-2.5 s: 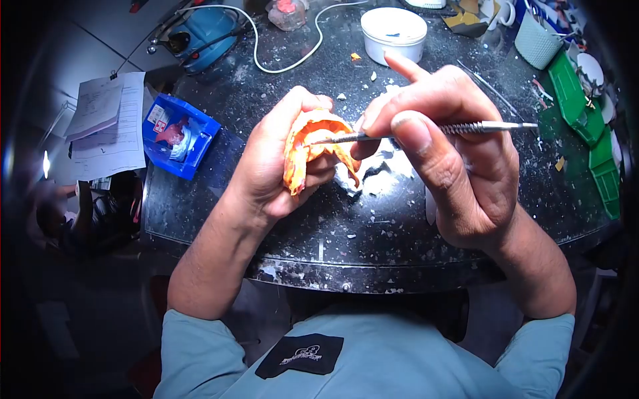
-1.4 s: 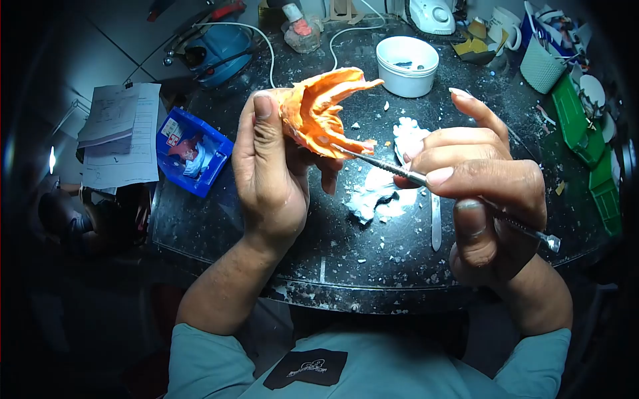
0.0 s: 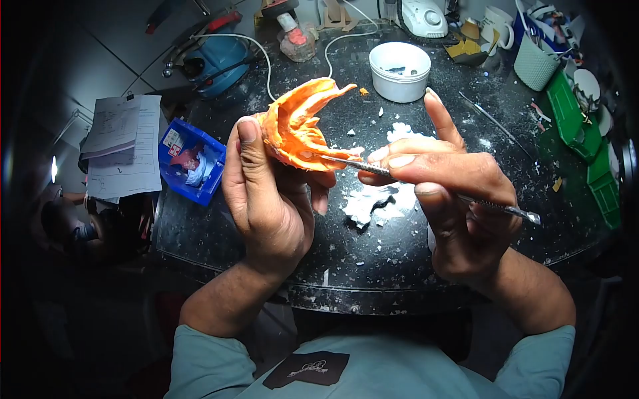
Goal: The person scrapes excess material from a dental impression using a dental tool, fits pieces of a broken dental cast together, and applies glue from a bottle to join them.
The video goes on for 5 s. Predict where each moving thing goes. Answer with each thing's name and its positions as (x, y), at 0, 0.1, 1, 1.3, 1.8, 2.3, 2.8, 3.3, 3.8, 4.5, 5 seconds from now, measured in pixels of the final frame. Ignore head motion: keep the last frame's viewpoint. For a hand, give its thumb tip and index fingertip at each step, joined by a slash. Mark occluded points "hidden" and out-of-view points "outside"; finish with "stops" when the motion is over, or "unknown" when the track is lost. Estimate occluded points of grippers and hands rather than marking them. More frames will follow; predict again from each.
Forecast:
orange dental impression: (300, 126) (300, 124) (310, 124) (300, 123) (301, 118) (300, 116) (302, 119) (299, 116) (302, 115) (334, 124) (320, 116)
metal dental carving tool with knurled handle: (429, 184) (429, 179) (441, 184) (426, 168) (431, 162) (432, 161) (440, 166) (433, 163) (433, 159) (456, 196) (449, 193)
left hand: (229, 130)/(284, 123) (233, 129)/(287, 121) (243, 131)/(296, 123) (228, 127)/(284, 119) (234, 127)/(289, 120) (237, 127)/(289, 116) (230, 133)/(291, 118) (232, 126)/(287, 111) (235, 122)/(291, 106) (281, 109)/(325, 118) (260, 105)/(309, 106)
right hand: (427, 193)/(405, 169) (429, 190)/(407, 165) (423, 185)/(407, 163) (425, 172)/(403, 156) (431, 165)/(405, 148) (427, 170)/(407, 150) (423, 168)/(403, 155) (430, 163)/(405, 146) (431, 161)/(407, 144) (438, 196)/(426, 179) (450, 201)/(431, 175)

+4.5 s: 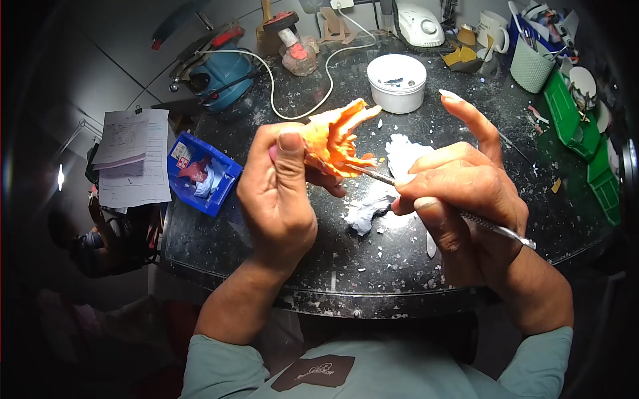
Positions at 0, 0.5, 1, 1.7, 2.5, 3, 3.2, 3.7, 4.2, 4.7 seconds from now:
orange dental impression: (332, 140) (319, 133) (318, 134) (313, 134) (320, 147) (302, 139) (303, 138) (304, 135) (313, 127) (313, 128)
metal dental carving tool with knurled handle: (439, 202) (432, 199) (430, 199) (422, 200) (429, 197) (406, 197) (408, 196) (407, 191) (416, 182) (412, 178)
left hand: (283, 128)/(323, 134) (264, 124)/(309, 124) (263, 129)/(307, 130) (259, 133)/(300, 136) (265, 131)/(301, 144) (245, 131)/(290, 137) (246, 130)/(293, 137) (252, 125)/(296, 133) (260, 122)/(304, 130) (263, 125)/(303, 130)
right hand: (422, 203)/(411, 188) (432, 207)/(417, 184) (417, 206)/(408, 184) (400, 208)/(395, 188) (386, 200)/(380, 188) (383, 207)/(370, 187) (388, 205)/(375, 184) (390, 194)/(375, 180) (392, 188)/(377, 168) (393, 186)/(375, 164)

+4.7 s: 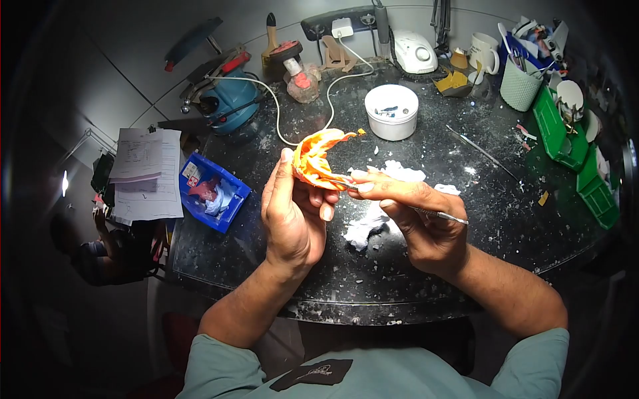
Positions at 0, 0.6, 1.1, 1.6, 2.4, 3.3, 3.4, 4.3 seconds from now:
orange dental impression: (318, 159) (321, 157) (329, 162) (318, 164) (319, 157) (338, 166) (339, 170) (341, 184)
metal dental carving tool with knurled handle: (397, 201) (400, 197) (412, 207) (409, 199) (401, 187) (422, 192) (420, 198) (408, 171)
left hand: (275, 155)/(309, 160) (282, 156)/(316, 155) (283, 160)/(320, 162) (267, 158)/(309, 161) (277, 157)/(315, 159) (305, 163)/(335, 151) (324, 172)/(342, 158) (334, 190)/(339, 169)
right hand: (382, 208)/(367, 191) (384, 202)/(369, 187) (386, 202)/(379, 195) (398, 200)/(379, 192) (402, 188)/(379, 178) (396, 192)/(390, 182) (394, 196)/(386, 189) (423, 153)/(397, 165)

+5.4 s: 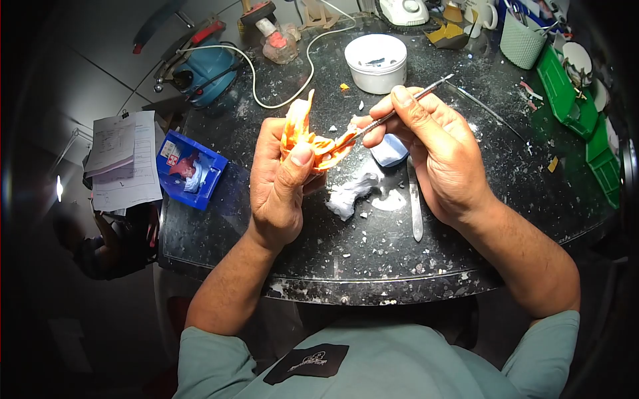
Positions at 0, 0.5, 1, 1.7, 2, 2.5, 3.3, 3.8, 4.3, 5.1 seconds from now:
orange dental impression: (312, 140) (316, 122) (272, 109) (258, 131) stops
metal dental carving tool with knurled handle: (393, 112) (390, 107) (426, 64) (446, 87) (436, 87) stops
whole pale blue dental cast: (388, 149) (388, 149) (388, 149) (388, 149) (383, 147) (346, 139) (341, 141) (334, 122) (332, 118) (220, 119)
left hand: (300, 147)/(305, 124) (304, 127)/(315, 124) (280, 105)/(280, 109) (266, 121)/(240, 127) (272, 114)/(274, 110) (345, 166)/(338, 115) (330, 157)/(336, 115) (327, 139)/(337, 122) (297, 130)/(325, 119) (217, 111)/(226, 119)
right hand: (408, 92)/(379, 109) (407, 90)/(380, 103) (436, 49)/(413, 62) (447, 87)/(458, 81) (396, 132)/(397, 116) (381, 131)/(379, 104) (385, 141)/(371, 107) (372, 144)/(360, 94) (364, 138)/(363, 105) (413, 86)/(415, 84)

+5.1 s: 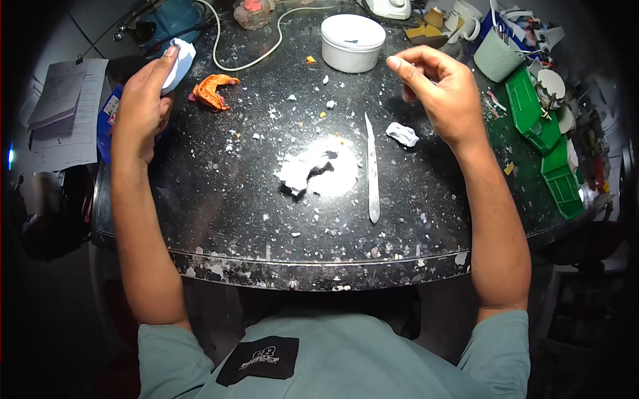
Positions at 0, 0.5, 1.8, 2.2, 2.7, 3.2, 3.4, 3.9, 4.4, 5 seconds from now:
whole pale blue dental cast: (178, 65) (180, 74) (174, 169) stops
large curved broken dental cast piece: (305, 170) (305, 170) (275, 87) (315, 109) (303, 94) (299, 96) (291, 100) (299, 114) stops
small broken dental cast piece: (402, 134) (402, 134) (369, 70) (349, 81) (344, 90) (341, 96) (327, 103) (323, 112) stops
left hand: (175, 58)/(182, 71) (174, 56)/(190, 64) (251, 47)/(296, 48) (304, 80)/(314, 67) (303, 85)/(316, 67) (306, 89)/(316, 67) (299, 96)/(314, 72) (310, 130)/(305, 61) (310, 120)/(314, 79) (312, 110)/(323, 106)
right hand: (393, 65)/(393, 66) (390, 88)/(389, 80) (371, 88)/(372, 56) (358, 97)/(362, 58) (351, 105)/(349, 75) (353, 109)/(348, 83) (346, 118)/(344, 91) (334, 128)/(333, 102) (334, 114)/(334, 100) (334, 110)/(335, 83)

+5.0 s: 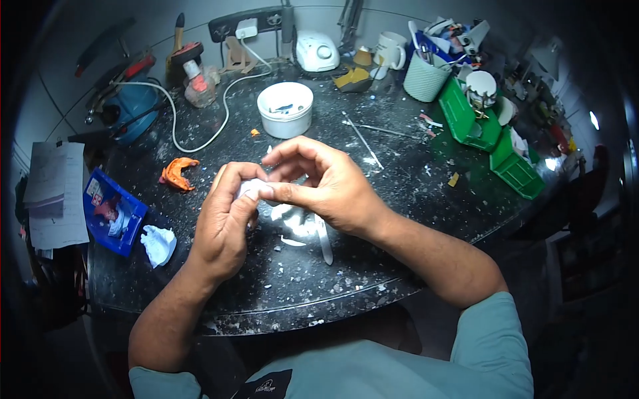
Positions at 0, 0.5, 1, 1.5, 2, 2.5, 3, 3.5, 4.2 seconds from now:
large curved broken dental cast piece: (253, 190) (250, 187) (246, 187) (244, 185) (224, 174) (237, 187) (237, 188) (234, 188) (242, 194)
small broken dental cast piece: (267, 189) (271, 191) (268, 191) (266, 191) (246, 176) (260, 187) (261, 184) (267, 187) (269, 191)
left hand: (254, 191)/(263, 183) (249, 188)/(261, 182) (243, 190)/(256, 176) (240, 188)/(255, 177) (221, 174)/(236, 166) (241, 194)/(246, 173) (257, 190)/(249, 173) (259, 202)/(245, 163) (265, 208)/(250, 168)
right hand: (267, 190)/(268, 164) outside unknown

